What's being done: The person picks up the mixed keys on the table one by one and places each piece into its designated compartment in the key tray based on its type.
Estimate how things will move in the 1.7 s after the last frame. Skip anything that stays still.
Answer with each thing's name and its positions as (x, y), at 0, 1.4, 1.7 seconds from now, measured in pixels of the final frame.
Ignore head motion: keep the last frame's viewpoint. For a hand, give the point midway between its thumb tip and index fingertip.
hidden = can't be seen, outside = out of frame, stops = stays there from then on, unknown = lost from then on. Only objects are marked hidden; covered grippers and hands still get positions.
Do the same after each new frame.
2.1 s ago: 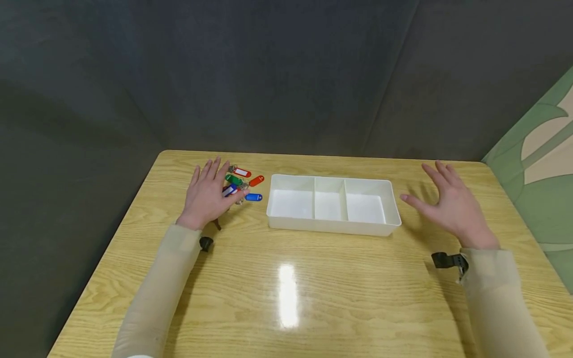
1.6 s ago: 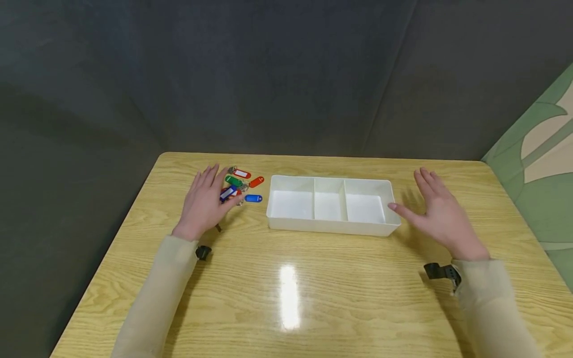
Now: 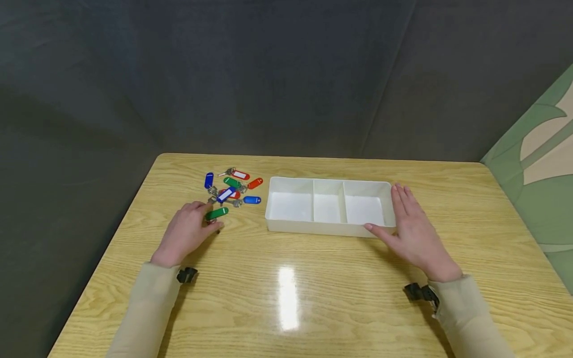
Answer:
white three-compartment tray: (330, 207) (321, 220) (320, 223)
left hand: (223, 215) (226, 221) (227, 227)
right hand: (388, 207) (382, 224) (381, 227)

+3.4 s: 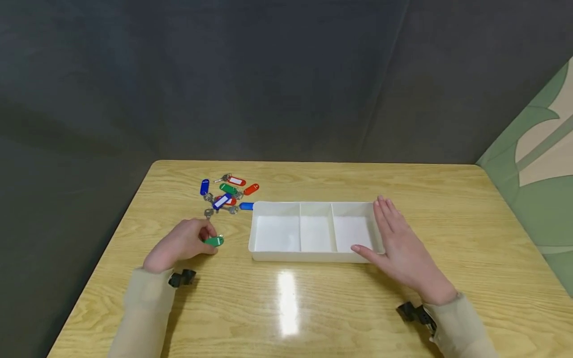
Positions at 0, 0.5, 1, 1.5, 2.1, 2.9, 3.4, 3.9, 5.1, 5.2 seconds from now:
key with green tag: (214, 241) (212, 238) (215, 230) (217, 223) (216, 215) (232, 210) (237, 206) (244, 205) (281, 201) hidden
left hand: (223, 245) (221, 247) (223, 239) (227, 232) (227, 224) (232, 208) (240, 204) (249, 200) (289, 197) unknown

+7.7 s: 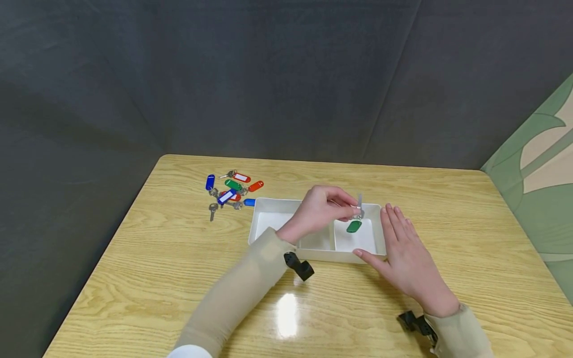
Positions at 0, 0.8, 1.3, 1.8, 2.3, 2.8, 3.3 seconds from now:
key with green tag: (356, 220) (365, 229) (358, 238) stops
left hand: (365, 209) (375, 219) (377, 217) (377, 212) (374, 206) (365, 199) (349, 191)

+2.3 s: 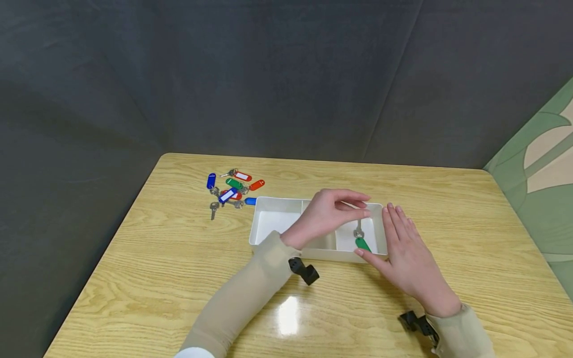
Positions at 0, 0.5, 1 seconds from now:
left hand: (376, 206) (366, 199) (351, 190)

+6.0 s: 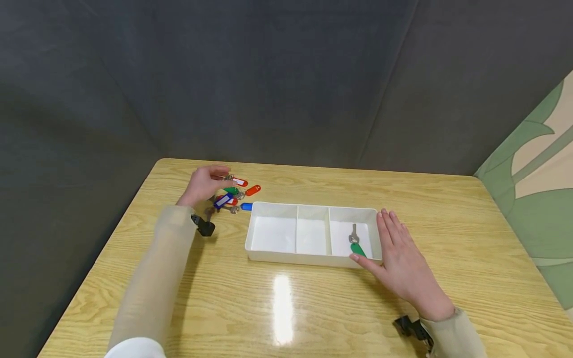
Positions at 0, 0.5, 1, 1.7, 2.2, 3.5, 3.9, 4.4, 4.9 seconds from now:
key with green tag: (232, 191) (233, 191) (236, 194) (237, 196) (236, 195) (236, 190) (245, 185) (254, 183) (259, 185)

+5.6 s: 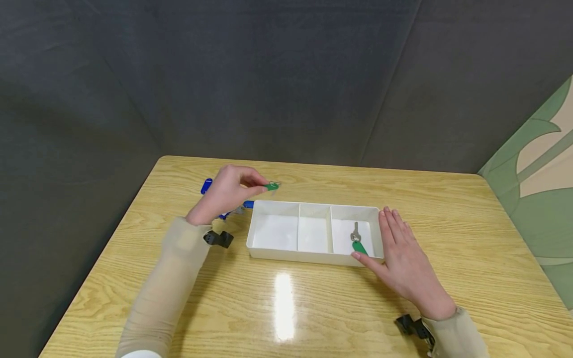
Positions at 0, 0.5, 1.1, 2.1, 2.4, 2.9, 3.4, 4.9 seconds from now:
key with green tag: (272, 186) (284, 192) (299, 197) (322, 209) (328, 212) (335, 214) (338, 212) (354, 231)
left hand: (273, 189) (285, 193) (301, 198) (322, 210) (328, 212) (338, 214) (343, 211) (357, 205)

